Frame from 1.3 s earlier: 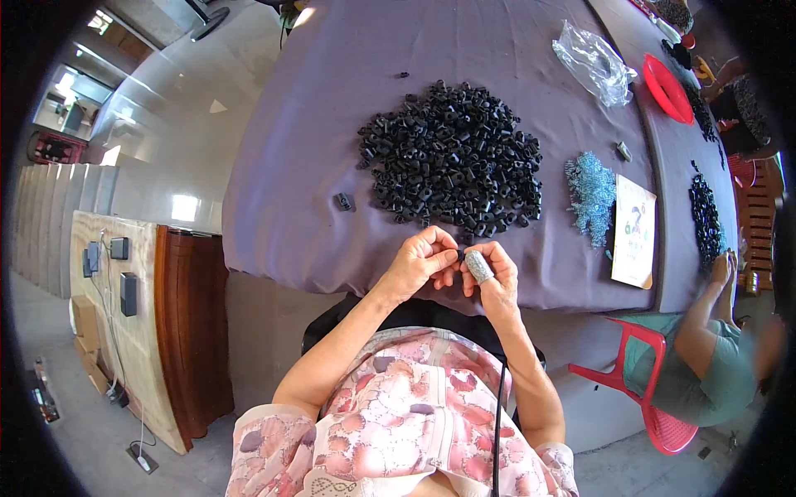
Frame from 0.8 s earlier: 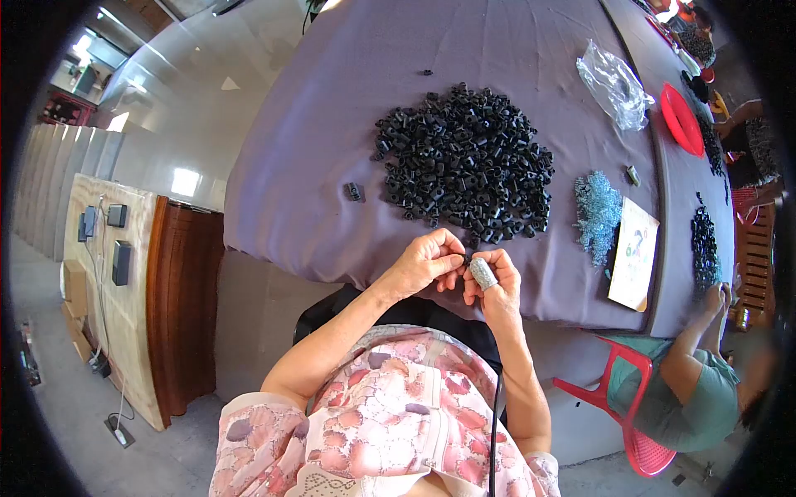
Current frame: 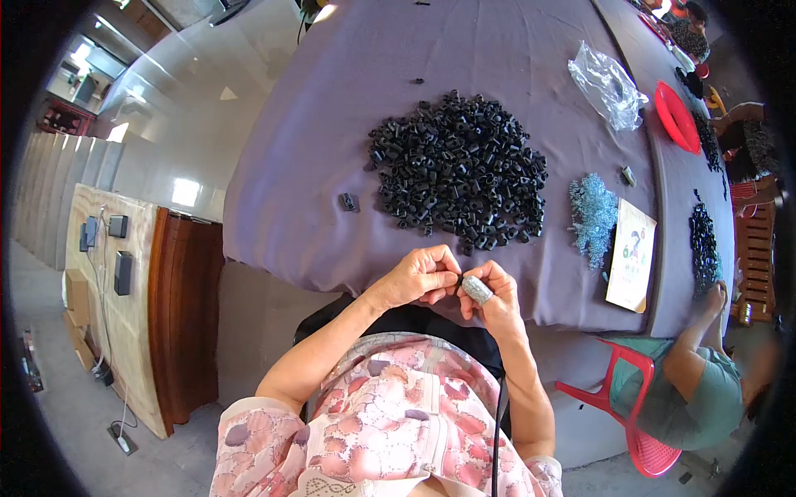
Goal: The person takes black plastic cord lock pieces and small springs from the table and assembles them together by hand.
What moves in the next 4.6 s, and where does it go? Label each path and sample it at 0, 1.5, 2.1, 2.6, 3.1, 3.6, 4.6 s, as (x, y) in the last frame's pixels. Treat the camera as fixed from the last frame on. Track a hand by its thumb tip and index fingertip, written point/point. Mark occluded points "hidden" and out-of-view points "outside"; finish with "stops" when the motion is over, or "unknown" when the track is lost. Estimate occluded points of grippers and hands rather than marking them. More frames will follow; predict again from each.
black plastic cord lock: (459, 281) (458, 288) (461, 283) (466, 282) (470, 281) stops
right hand: (468, 279)/(468, 280) (459, 288)/(471, 293) (452, 290)/(452, 267) (462, 291)/(467, 275) (467, 287)/(474, 275) (459, 287)/(472, 272) (454, 290)/(456, 267)

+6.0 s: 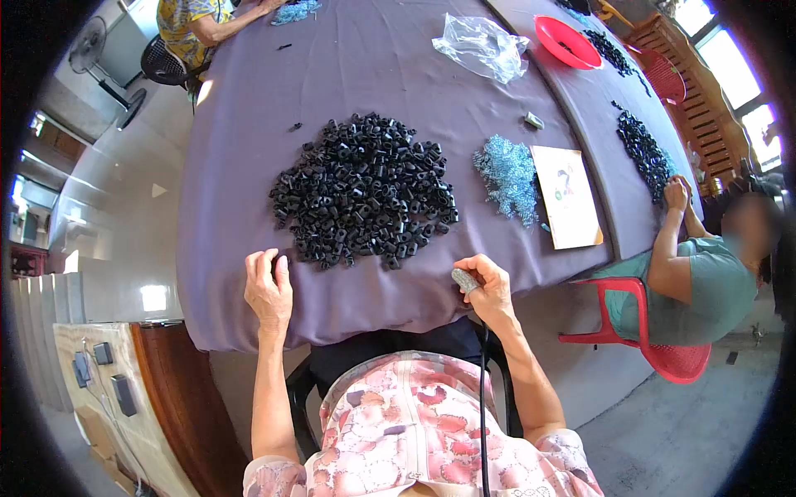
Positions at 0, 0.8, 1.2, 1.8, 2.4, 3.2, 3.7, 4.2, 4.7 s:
small black plastic piece: (296, 125) (296, 125) (296, 125) (296, 125) (312, 137) hidden hidden hidden hidden
left hand: (280, 257)/(274, 252) (282, 258)/(275, 253) (275, 260)/(271, 254) (289, 141)/(294, 131) (311, 141)/(310, 132) (440, 308)/(466, 295) outside outside (376, 305)/(378, 284)
right hand: (461, 279)/(458, 268) (491, 234)/(486, 216) (477, 208)/(481, 193) (476, 219)/(474, 203) stops

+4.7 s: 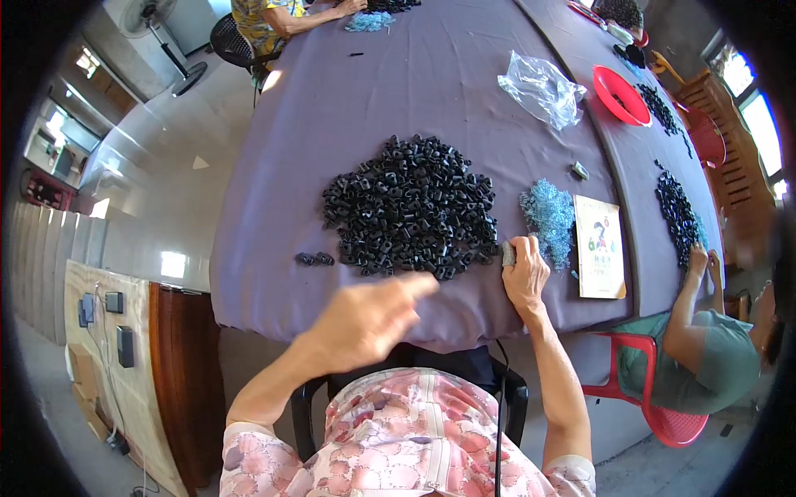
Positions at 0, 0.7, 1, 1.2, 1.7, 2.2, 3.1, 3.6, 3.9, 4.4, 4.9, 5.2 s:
left hand: (417, 316)/(424, 297) (206, 200)/(169, 178) (336, 258)/(320, 227) (387, 293)/(385, 270) (396, 299)/(400, 289) (395, 304)/(399, 292) (397, 306)/(403, 296) (395, 310)/(401, 299) (396, 310)/(401, 298) (395, 310)/(401, 297) (396, 302)/(400, 297) (406, 290)/(409, 284)
right hand: (512, 252)/(514, 244) (512, 256)/(515, 244) (511, 257)/(515, 243) (512, 255)/(516, 243) (512, 257)/(515, 237) (512, 255)/(513, 245) (514, 255)/(515, 248) (515, 257)/(514, 247) (517, 257)/(513, 245) (518, 261)/(512, 246) (513, 271)/(512, 258) (508, 283)/(508, 274)

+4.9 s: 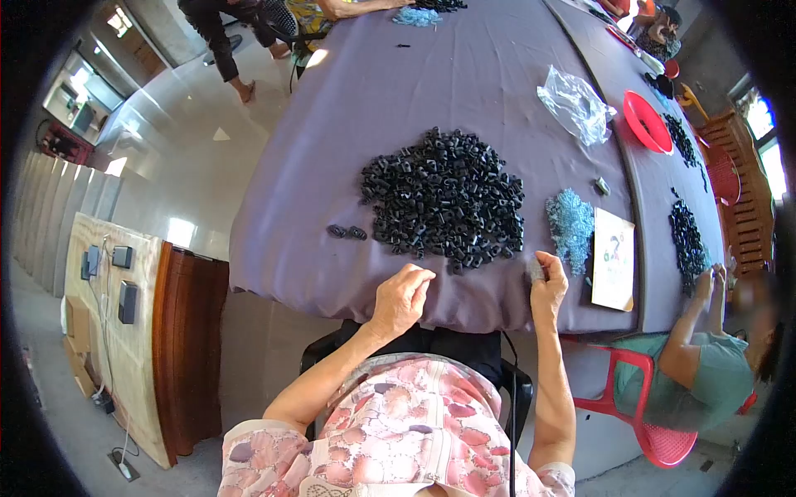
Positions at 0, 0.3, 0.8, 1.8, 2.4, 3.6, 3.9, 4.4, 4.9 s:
black plastic cord lock body: hidden hidden hidden (472, 264) (460, 269) (449, 293) (448, 292) (442, 285) (443, 285)
left hand: (426, 282)/(430, 277) (437, 272)/(441, 266) (481, 250)/(473, 236) (470, 272)/(471, 263) (462, 270)/(460, 264) (444, 293)/(449, 285) (444, 291)/(449, 287) (434, 282)/(439, 275) (437, 283)/(440, 276)
right hand: (535, 269)/(536, 256) (529, 279)/(531, 270) (529, 281)/(530, 271) (484, 294)/(487, 283) (481, 294)/(483, 284) (453, 302)/(457, 298) (445, 300)/(454, 298) (456, 265)/(454, 255) (458, 256)/(458, 248)

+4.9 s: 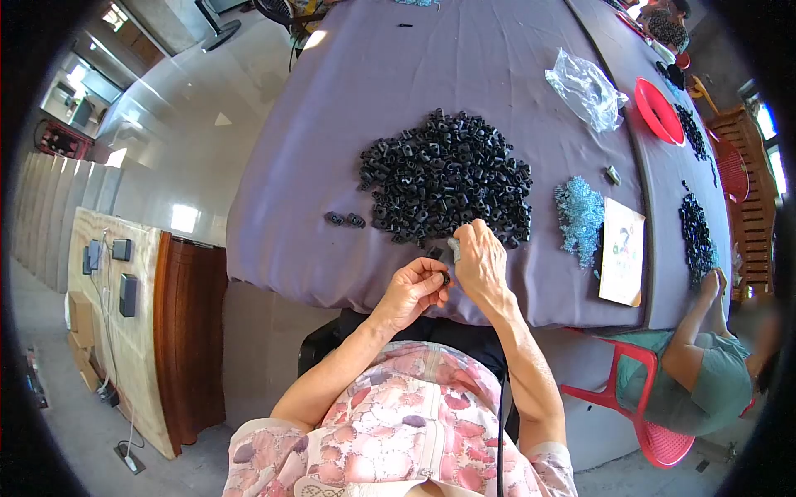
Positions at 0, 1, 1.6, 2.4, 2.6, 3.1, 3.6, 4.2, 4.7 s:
black plastic cord lock body: (445, 277) (476, 269) (475, 278) (475, 289) (474, 288) (472, 290) (473, 291) (475, 289) (478, 283)
left hand: (439, 275)/(442, 267) (471, 265)/(471, 263) (472, 274)/(471, 273) (475, 286)/(472, 284) (473, 284)/(469, 284) (472, 288)/(469, 287) (473, 288)/(470, 289) (475, 286)/(470, 288) (474, 277)/(474, 273)
right hand: (461, 246)/(462, 237) (486, 271)/(483, 270) (480, 278)/(482, 278) (480, 285)/(491, 288) (480, 287)/(490, 289) (476, 289)/(489, 291) (474, 291)/(487, 293) (472, 292)/(485, 294) (467, 293)/(465, 271)

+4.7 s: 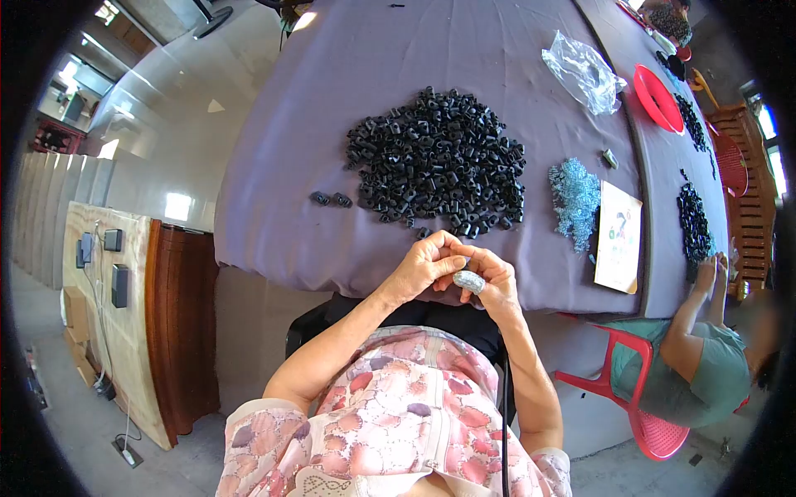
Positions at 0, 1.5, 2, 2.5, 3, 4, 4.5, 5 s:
black plastic cord lock body: (468, 265) (478, 273) (437, 241) (346, 201) (343, 187) stops
black plastic cord lock plunger: hidden (480, 275) (438, 243) (388, 214) (345, 190) stops
left hand: (463, 258)/(464, 254) (467, 264)/(470, 254) (429, 250)/(432, 242) (344, 195)/(341, 190) (342, 188)/(334, 178) (381, 216)/(381, 213) (484, 277)/(487, 262) (480, 274)/(479, 268)
right hand: (456, 275)/(455, 252) (455, 278)/(467, 261) (474, 267)/(482, 250) (492, 261)/(491, 251) (496, 258)/(493, 252) (493, 256)/(499, 279) (480, 269)/(495, 276) (480, 268)/(490, 269)

